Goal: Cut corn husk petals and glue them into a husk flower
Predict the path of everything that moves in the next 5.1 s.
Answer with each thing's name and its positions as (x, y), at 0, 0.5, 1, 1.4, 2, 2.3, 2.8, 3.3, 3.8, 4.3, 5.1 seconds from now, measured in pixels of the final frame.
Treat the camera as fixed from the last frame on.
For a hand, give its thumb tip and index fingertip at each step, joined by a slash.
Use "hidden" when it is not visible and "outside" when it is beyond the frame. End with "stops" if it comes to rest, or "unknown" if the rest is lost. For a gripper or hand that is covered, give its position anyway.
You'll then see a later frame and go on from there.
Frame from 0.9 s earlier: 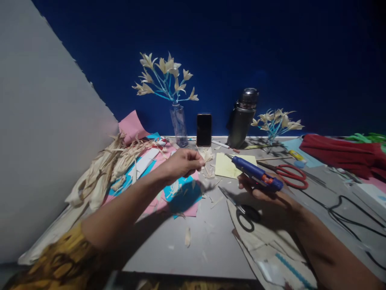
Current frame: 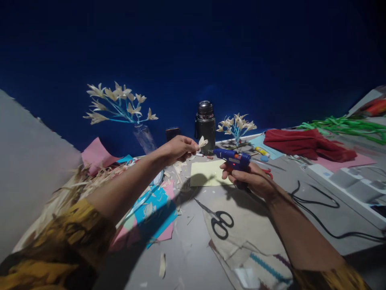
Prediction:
blue hot glue gun: (234, 159) (227, 165) (227, 166) (224, 168) (224, 169) (223, 177) (225, 188) (212, 188) (216, 192) (220, 196) (220, 196)
small corn husk flower: (203, 143) (184, 177) (202, 177) (201, 177) (198, 175) (185, 170) (144, 182) (126, 189) (136, 193) (137, 203) (143, 201)
left hand: (204, 151)/(195, 152) (187, 178)/(180, 182) (201, 179)/(197, 179) (200, 179)/(196, 178) (198, 177)/(192, 177) (189, 177)/(184, 181) (148, 192)/(145, 197) (132, 197)/(132, 201) (141, 199)/(138, 204) (140, 210)/(142, 213) (143, 211)/(146, 213)
right hand: (232, 173)/(222, 167) (226, 169)/(222, 178) (228, 174)/(221, 180) (225, 177)/(220, 183) (225, 179)/(220, 184) (222, 188)/(223, 186) (234, 196)/(233, 191) (211, 187)/(215, 190) (166, 204)/(167, 206) (141, 212)/(157, 208) (152, 209)/(160, 204)

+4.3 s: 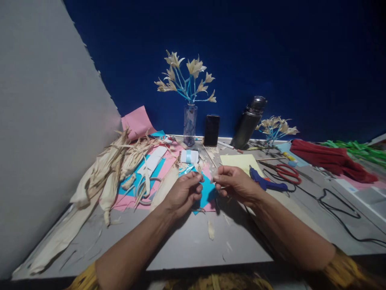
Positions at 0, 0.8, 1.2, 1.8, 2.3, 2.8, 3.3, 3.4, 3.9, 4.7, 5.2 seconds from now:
small corn husk flower: (199, 171) (203, 170) (206, 173) (204, 173) (201, 171) (203, 173) (206, 175) stops
left hand: (205, 176)/(201, 180) (206, 178)/(203, 181) (209, 181)/(204, 186) (208, 178)/(203, 183) (205, 177)/(201, 181) (207, 180)/(204, 184) (209, 181)/(205, 186) (209, 181)/(205, 186) (210, 183)/(206, 188) (210, 185)/(206, 189) (210, 184)/(206, 186)

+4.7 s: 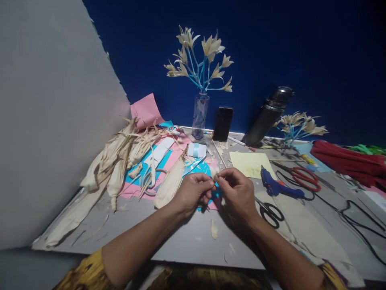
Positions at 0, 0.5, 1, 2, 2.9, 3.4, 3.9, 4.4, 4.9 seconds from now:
small corn husk flower: (215, 174) (216, 173) (215, 180) (215, 179) (217, 183) (217, 176) (220, 174) (222, 175) (218, 181)
left hand: (217, 184)/(212, 187) (217, 182)/(212, 183) (215, 179)/(213, 181) (215, 180)/(212, 183) (218, 180)/(215, 187) (214, 176)/(213, 181) (215, 178)/(213, 182) (221, 183)/(215, 185) (221, 186)/(213, 188)
right hand: (217, 178)/(219, 180) (219, 177)/(221, 179) (218, 175)/(222, 176) (220, 179)/(219, 183) (223, 178)/(223, 181) (223, 180)/(224, 180) (225, 178)/(226, 161) (227, 175)/(229, 179) (226, 181)/(224, 182)

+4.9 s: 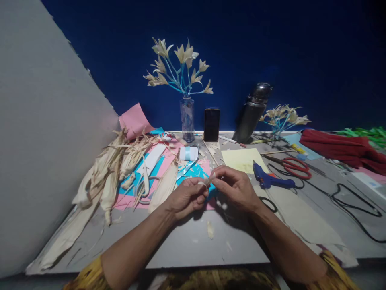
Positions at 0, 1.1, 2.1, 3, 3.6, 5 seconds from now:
small corn husk flower: (207, 182) (206, 182) (208, 175) (193, 167) (194, 167) (210, 178)
left hand: (209, 187)/(204, 189) (212, 184)/(207, 189) (210, 182)/(204, 186) (199, 179)/(195, 178) (197, 176)/(193, 178) (210, 183)/(207, 186)
right hand: (214, 181)/(213, 183) (213, 182)/(214, 185) (213, 181)/(214, 184) (237, 182)/(238, 187) (224, 180)/(223, 181) (220, 187)/(217, 180)

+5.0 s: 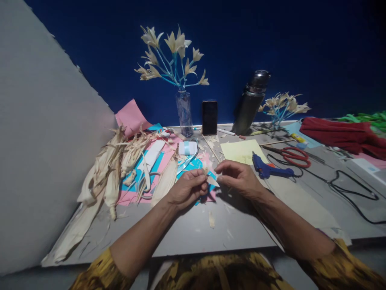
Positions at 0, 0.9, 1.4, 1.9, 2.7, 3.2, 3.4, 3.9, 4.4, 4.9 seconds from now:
small corn husk flower: (208, 171) (212, 173) (208, 170) (204, 167) (205, 174) (206, 175) (208, 170) (211, 173) (211, 176) (213, 178)
left hand: (208, 176)/(206, 179) (212, 179)/(208, 182) (207, 174)/(204, 178) (208, 174)/(203, 178) (208, 175)/(203, 180) (208, 174)/(204, 180) (209, 176)/(206, 181) (213, 182)/(209, 188) (212, 186)/(209, 191) (212, 188)/(209, 193)
right hand: (218, 179)/(216, 173) (214, 186)/(214, 179) (221, 174)/(219, 170) (213, 180)/(219, 181) (214, 193)/(212, 187) (216, 179)/(211, 181) (216, 175)/(217, 175) (215, 179)/(217, 180) (215, 182)/(215, 185) (217, 184)/(215, 187)

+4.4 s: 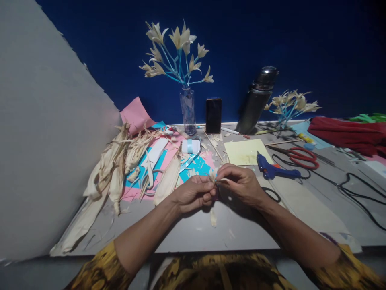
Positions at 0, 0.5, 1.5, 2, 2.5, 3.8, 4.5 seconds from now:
left hand: (215, 185)/(212, 190) (215, 187)/(212, 192) (213, 176)/(210, 180) (215, 177)/(212, 180) (217, 180)/(212, 182) (213, 177)/(215, 181) (211, 177)/(211, 183)

